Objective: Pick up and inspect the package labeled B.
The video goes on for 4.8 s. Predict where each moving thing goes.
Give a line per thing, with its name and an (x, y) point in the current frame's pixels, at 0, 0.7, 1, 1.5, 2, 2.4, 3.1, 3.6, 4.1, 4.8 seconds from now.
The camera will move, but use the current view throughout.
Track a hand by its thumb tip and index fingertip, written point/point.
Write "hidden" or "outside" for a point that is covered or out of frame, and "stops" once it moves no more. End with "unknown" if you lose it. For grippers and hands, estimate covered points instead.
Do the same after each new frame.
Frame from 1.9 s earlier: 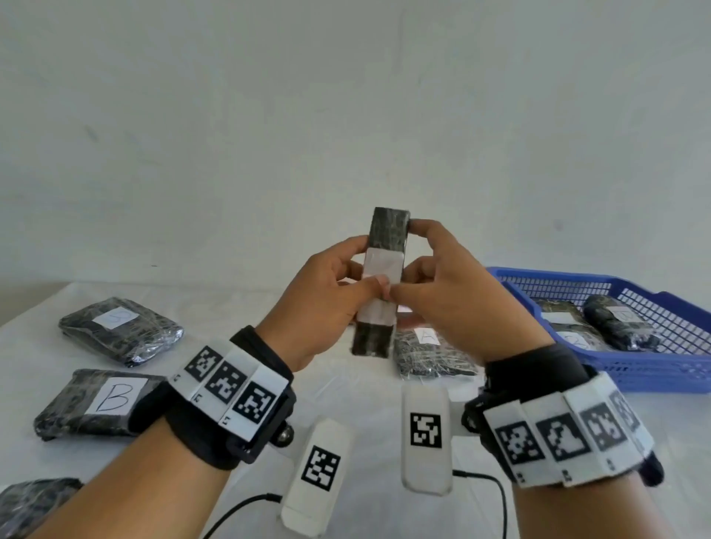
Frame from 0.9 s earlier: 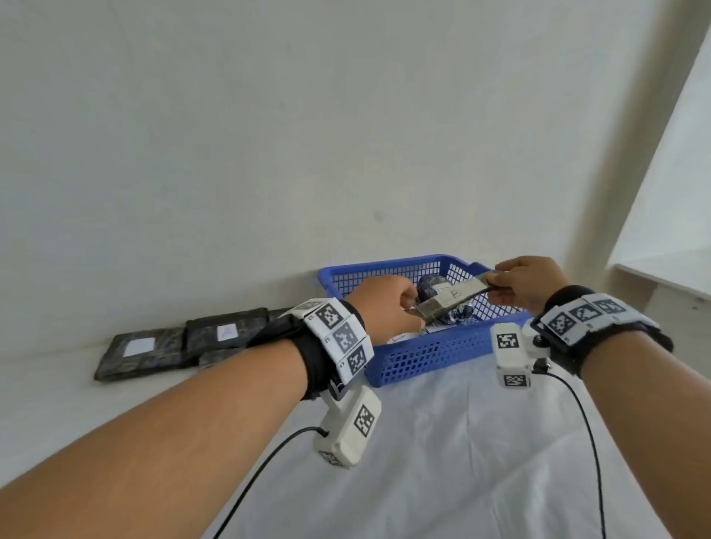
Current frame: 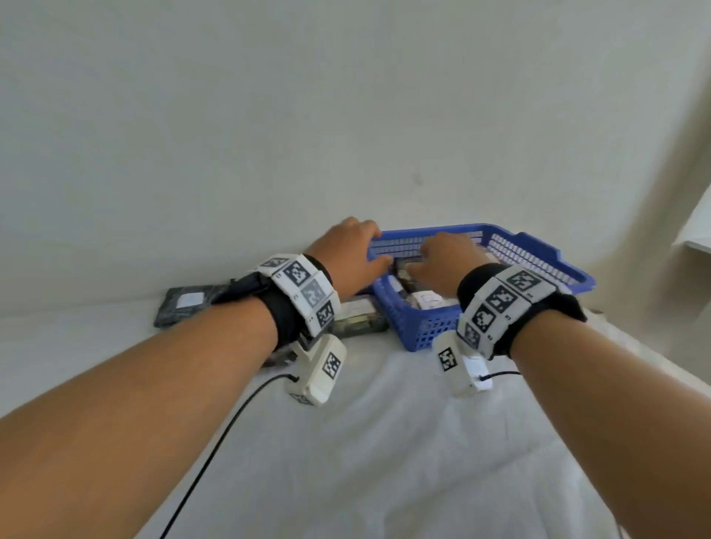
thick plastic-wrapped package labeled B: hidden outside outside outside (80, 236) (22, 245) (17, 224) (0, 228) outside outside
left hand: (390, 258)/(378, 240) outside outside outside (31, 204)/(111, 226) outside/(23, 201) outside/(1, 160) outside outside outside
right hand: (409, 262)/(430, 271) outside outside outside/(58, 215) (131, 187)/(154, 193) (23, 195)/(103, 190) (115, 160)/(91, 192) (14, 172)/(74, 203) outside/(62, 197) (45, 162)/(76, 202)

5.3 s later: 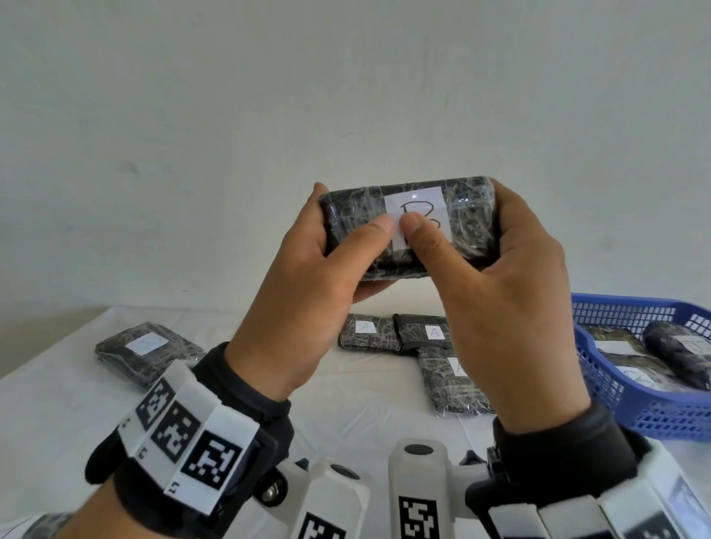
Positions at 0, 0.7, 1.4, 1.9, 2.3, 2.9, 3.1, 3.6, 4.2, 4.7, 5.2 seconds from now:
thick plastic-wrapped package labeled B: (410, 227) (405, 228) (410, 249) (418, 250) (418, 239) (430, 245) (430, 246) (419, 240) (417, 238) (424, 243) (407, 256)
left hand: (384, 222)/(387, 212) (358, 222)/(381, 211) (383, 239)/(399, 250) (356, 192)/(389, 252) (372, 218)/(398, 240) (396, 222)/(415, 243) (381, 207)/(415, 235) (366, 206)/(408, 238) (382, 220)/(404, 236) (377, 212)/(415, 243) (370, 187)/(377, 231)
right hand: (415, 215)/(432, 201) (477, 206)/(432, 222) (394, 256)/(448, 185) (451, 213)/(436, 220) (490, 191)/(438, 247) (425, 215)/(443, 215) (422, 217)/(434, 222) (490, 191)/(444, 239) (459, 198)/(429, 226) (457, 205)/(446, 215) (469, 194)/(441, 254)

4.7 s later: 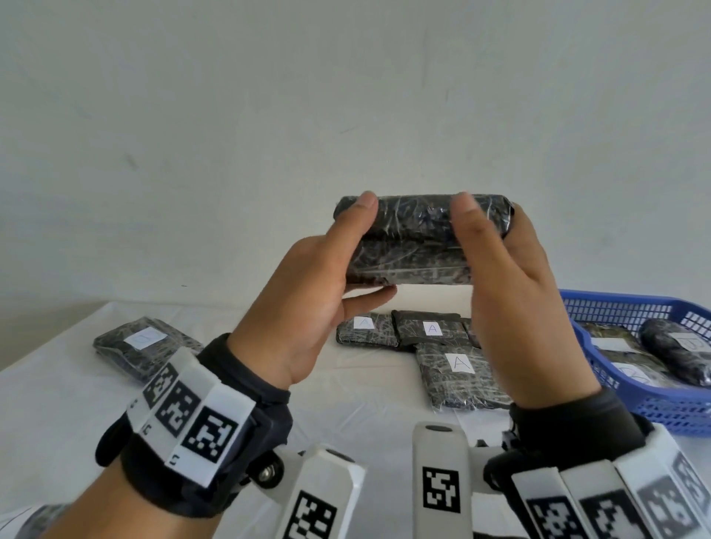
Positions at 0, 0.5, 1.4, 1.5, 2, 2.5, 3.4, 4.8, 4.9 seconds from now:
thick plastic-wrapped package labeled B: (422, 238) (406, 250) (416, 243) (408, 235) (415, 235) (410, 233) (421, 246) (415, 234) (417, 231)
left hand: (376, 206)/(414, 237) (369, 181)/(376, 226) (374, 214)/(396, 223) (367, 206)/(380, 216) (387, 199)/(365, 188) (377, 218)/(380, 216) (364, 201)/(413, 233) (367, 202)/(400, 223) (366, 203)/(403, 220)
right hand: (455, 200)/(444, 210) (467, 189)/(439, 249) (440, 203)/(458, 206) (473, 190)/(452, 219) (450, 200)/(451, 253) (398, 216)/(472, 183) (463, 205)/(433, 225) (434, 217)/(447, 214) (444, 208)/(447, 221)

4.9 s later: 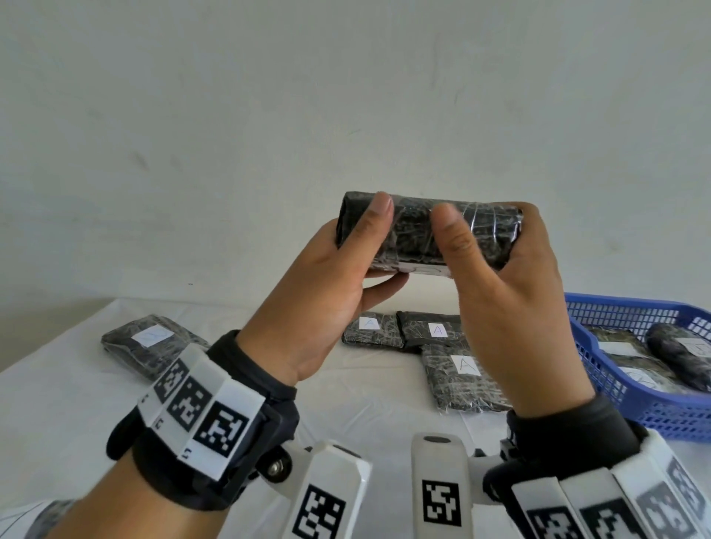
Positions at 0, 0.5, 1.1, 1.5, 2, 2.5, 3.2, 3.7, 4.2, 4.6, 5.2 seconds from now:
thick plastic-wrapped package labeled B: (430, 233) (410, 246) (407, 256) (405, 263) (400, 289) (421, 264) (427, 259) (413, 283) (383, 345) (372, 353) (379, 354)
rounded plastic-wrapped package labeled A: (28, 520) (28, 520) (28, 520) (28, 520) (28, 520) (28, 520) (28, 520) (28, 520) (28, 520) outside outside
left hand: (381, 205)/(415, 222) (412, 221)/(389, 257) (407, 225)/(431, 250) (404, 217)/(433, 249) (399, 276)/(405, 272) (435, 292)/(436, 249) (396, 228)/(418, 254) (424, 319)/(379, 245) (381, 366)/(353, 329) (354, 353)/(335, 321) outside/(39, 494)
right hand: (460, 210)/(460, 224) (487, 199)/(430, 200) (420, 241)/(379, 252) (419, 262)/(387, 271) (411, 288)/(422, 210) (432, 247)/(416, 262) (467, 230)/(432, 253) (422, 276)/(438, 288) (398, 362)/(434, 385) (353, 367)/(380, 393) outside/(87, 486)

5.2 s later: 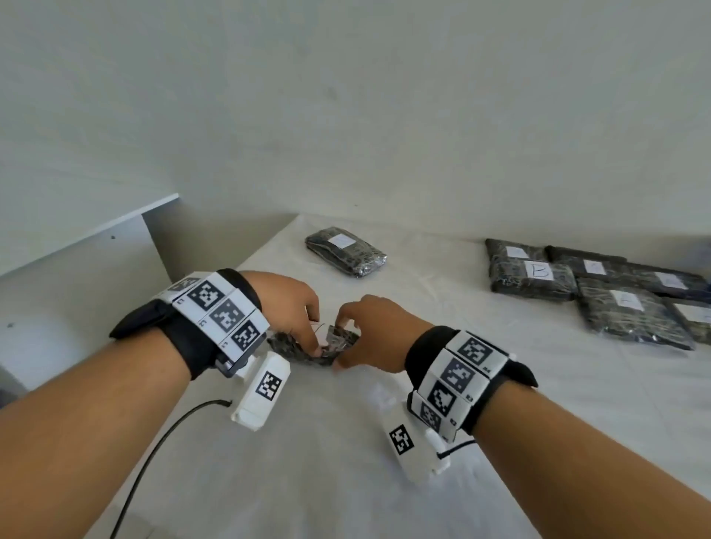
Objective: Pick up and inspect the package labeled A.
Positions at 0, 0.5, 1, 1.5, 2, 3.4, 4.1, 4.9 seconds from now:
rounded plastic-wrapped package labeled A: (314, 342) (515, 227) outside (690, 155) (690, 162) (691, 154) (698, 156) (703, 152)
left hand: (320, 350)/(313, 322) (475, 235)/(473, 229) (644, 165)/(632, 158) (608, 170)/(600, 171) (605, 160)/(612, 175) (603, 164)/(609, 163) (622, 176)/(601, 152) (615, 156)/(609, 156)
right hand: (333, 367)/(336, 325) (466, 288)/(508, 280) outside (667, 160)/(658, 155) (647, 167)/(670, 152) (698, 169)/(694, 133) (635, 192)/(674, 167) outside/(688, 151)

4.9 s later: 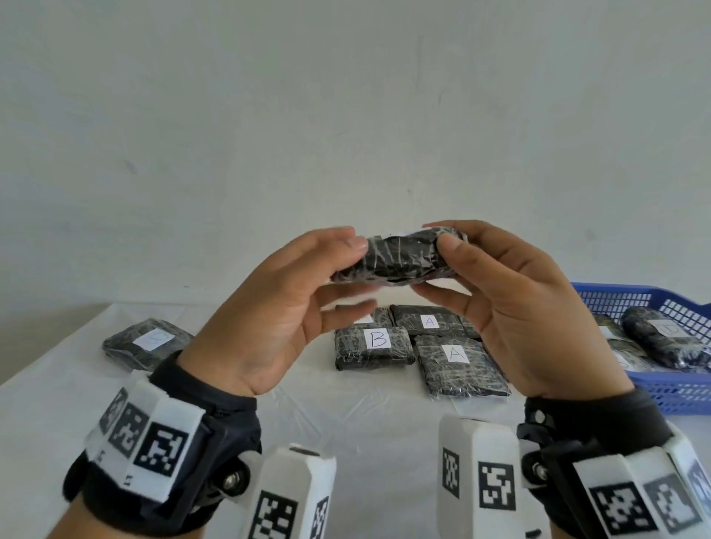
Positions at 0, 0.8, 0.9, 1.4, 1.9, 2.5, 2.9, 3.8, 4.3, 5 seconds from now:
rounded plastic-wrapped package labeled A: (398, 257) (393, 263) (397, 263) (394, 258) (395, 257) (388, 268) (392, 275) (396, 267) (396, 268) (394, 256)
left hand: (360, 247)/(370, 241) (381, 266)/(382, 252) (385, 267)/(388, 254) (358, 263)/(384, 258) (340, 251)/(378, 252) (354, 256)/(373, 268) (368, 267)/(378, 279) (354, 257)/(376, 276) (370, 276)/(377, 268) (355, 259)/(367, 241)
right hand: (456, 244)/(428, 235) (398, 263)/(407, 248) (395, 259)/(413, 248) (434, 252)/(416, 246) (455, 258)/(425, 238) (428, 260)/(413, 265) (416, 269)/(413, 279) (444, 265)/(424, 255) (426, 276)/(421, 243) (435, 269)/(429, 239)

